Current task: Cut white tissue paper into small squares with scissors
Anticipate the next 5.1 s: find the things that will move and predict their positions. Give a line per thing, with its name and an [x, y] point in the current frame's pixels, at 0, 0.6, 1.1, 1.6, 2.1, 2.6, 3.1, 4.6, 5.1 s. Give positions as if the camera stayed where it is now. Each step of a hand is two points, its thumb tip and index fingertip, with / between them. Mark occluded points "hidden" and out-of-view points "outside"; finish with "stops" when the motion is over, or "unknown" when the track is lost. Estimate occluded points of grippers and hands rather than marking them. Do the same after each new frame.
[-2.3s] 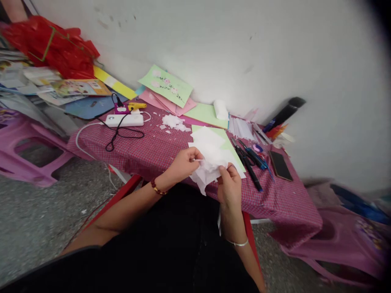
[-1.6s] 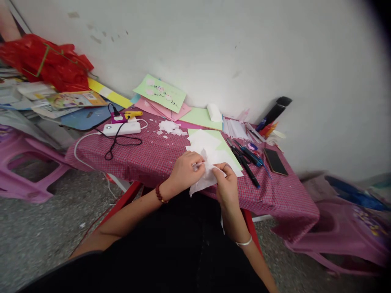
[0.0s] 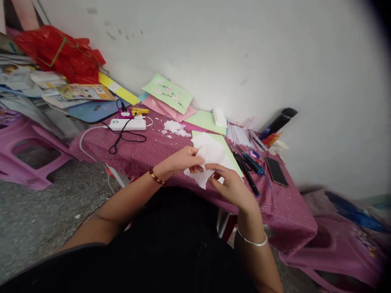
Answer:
white tissue paper sheet: [206, 167] [215, 143] [209, 133] [236, 132] [240, 150] [224, 146] [221, 164] [220, 168] [211, 164]
left hand: [203, 163]/[204, 166] [214, 141]/[231, 131] [216, 123]/[210, 122] [220, 129]/[226, 124] [248, 132]/[252, 130] [224, 149]/[233, 140] [229, 140]/[223, 144] [219, 153]/[207, 154] [207, 155]/[205, 153]
right hand: [213, 177]/[202, 169] [221, 142]/[220, 151] [221, 125]/[220, 128] [245, 124]/[244, 126] [239, 129]/[238, 130] [232, 137]/[230, 140] [229, 147]/[230, 149] [220, 151]/[220, 147] [224, 153]/[225, 159]

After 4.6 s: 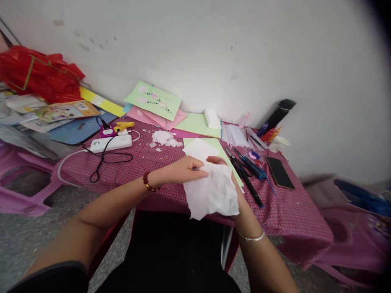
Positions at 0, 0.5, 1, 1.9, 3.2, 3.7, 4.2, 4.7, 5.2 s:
white tissue paper sheet: [211, 191] [201, 187] [204, 190] [200, 201] [208, 201] [209, 203] [213, 205] [204, 209] [205, 210]
left hand: [208, 175]/[194, 177] [196, 177]/[193, 174] [201, 178]/[200, 176] [199, 181]/[201, 184] [206, 192]/[206, 186] [210, 191]/[210, 191] [207, 192]/[206, 195] [203, 191]/[204, 188] [208, 192]/[210, 180]
right hand: [211, 168]/[211, 163] [215, 172]/[217, 177] [219, 173]/[219, 178] [217, 188]/[213, 189] [207, 184]/[208, 183] [212, 183]/[210, 187] [209, 185]/[209, 186] [208, 191]/[208, 189] [206, 194]/[207, 193]

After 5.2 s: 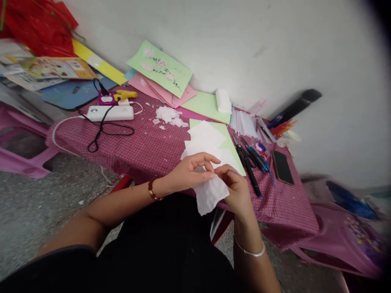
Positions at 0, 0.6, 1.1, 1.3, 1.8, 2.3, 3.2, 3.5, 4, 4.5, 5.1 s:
white tissue paper sheet: [210, 194] [211, 194] [208, 190] [207, 192] [208, 192] [208, 191] [212, 185] [215, 181] [201, 194] [210, 193] [214, 192]
left hand: [216, 177]/[219, 165] [215, 181]/[212, 179] [213, 175]/[211, 176] [213, 177]/[212, 175] [218, 184]/[213, 183] [213, 186]/[209, 183] [213, 178]/[214, 179] [210, 182]/[211, 186] [206, 178]/[206, 178] [211, 175]/[209, 178] [214, 182]/[207, 184]
right hand: [211, 178]/[213, 178] [215, 174]/[215, 178] [215, 177]/[215, 171] [215, 175]/[216, 176] [214, 175]/[214, 176] [219, 172]/[219, 174] [225, 172]/[226, 175] [230, 171]/[231, 173] [221, 183]/[220, 171] [220, 177]/[220, 175] [219, 177]/[222, 179]

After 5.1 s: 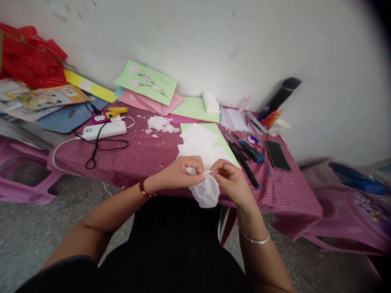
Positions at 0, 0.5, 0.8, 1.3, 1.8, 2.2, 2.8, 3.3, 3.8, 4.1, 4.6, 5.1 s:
white tissue paper sheet: [205, 189] [206, 189] [200, 187] [202, 205] [204, 207] [204, 210] [206, 215] [207, 219] [204, 218] [213, 220] [216, 228] [222, 227]
left hand: [204, 179]/[198, 181] [206, 191]/[202, 184] [203, 175]/[202, 178] [205, 182]/[209, 176] [210, 189]/[201, 188] [211, 182]/[203, 182] [216, 183]/[207, 184] [212, 182]/[210, 180] [217, 183]/[210, 184] [213, 181]/[208, 182] [222, 199]/[221, 199] [209, 193]/[205, 192]
right hand: [209, 173]/[212, 175] [210, 172]/[213, 173] [206, 176]/[206, 176] [209, 184]/[211, 185] [212, 185]/[213, 188] [211, 186]/[213, 183] [210, 183]/[215, 188] [213, 182]/[217, 187] [214, 184]/[216, 185] [222, 179]/[222, 180] [219, 186]/[221, 183] [224, 180]/[222, 180]

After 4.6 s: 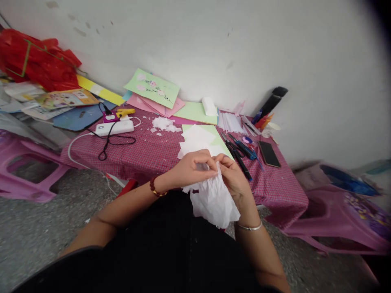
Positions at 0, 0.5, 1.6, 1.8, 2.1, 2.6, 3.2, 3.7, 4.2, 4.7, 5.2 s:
white tissue paper sheet: [213, 197] [218, 196] [218, 186] [218, 189] [212, 189] [213, 181] [225, 180] [220, 181] [206, 169] [218, 160] [210, 158]
left hand: [218, 175]/[217, 175] [207, 168]/[204, 169] [210, 176]/[208, 178] [208, 170]/[204, 170] [205, 167]/[203, 168] [207, 162]/[204, 165] [198, 177]/[198, 185] [208, 177]/[202, 175] [194, 167]/[196, 165] [189, 151]/[192, 170] [198, 153]/[195, 153]
right hand: [215, 165]/[217, 166] [219, 162]/[218, 164] [212, 162]/[214, 164] [212, 165]/[213, 162] [213, 171]/[212, 168] [214, 170]/[216, 171] [229, 164]/[227, 163] [213, 168]/[214, 167] [215, 162]/[213, 162] [224, 153]/[222, 150] [223, 154]/[220, 150]

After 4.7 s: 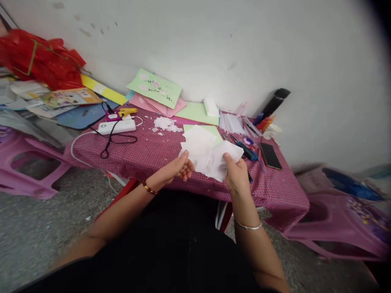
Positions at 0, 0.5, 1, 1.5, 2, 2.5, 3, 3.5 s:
white tissue paper sheet: [218, 160] [210, 157] [214, 159] [215, 167] [209, 164] [206, 166] [204, 166] [205, 160]
left hand: [190, 150]/[192, 170] [198, 153]/[196, 153] [193, 186]/[196, 185] [203, 145]/[212, 146] [203, 152]/[205, 152] [208, 163]/[202, 167] [202, 155]/[198, 163] [196, 150]/[196, 153]
right hand: [224, 154]/[222, 150] [223, 154]/[221, 150] [228, 153]/[226, 151] [229, 157]/[228, 155] [212, 161]/[208, 157] [206, 163]/[203, 160] [209, 161]/[207, 159] [214, 158]/[213, 158]

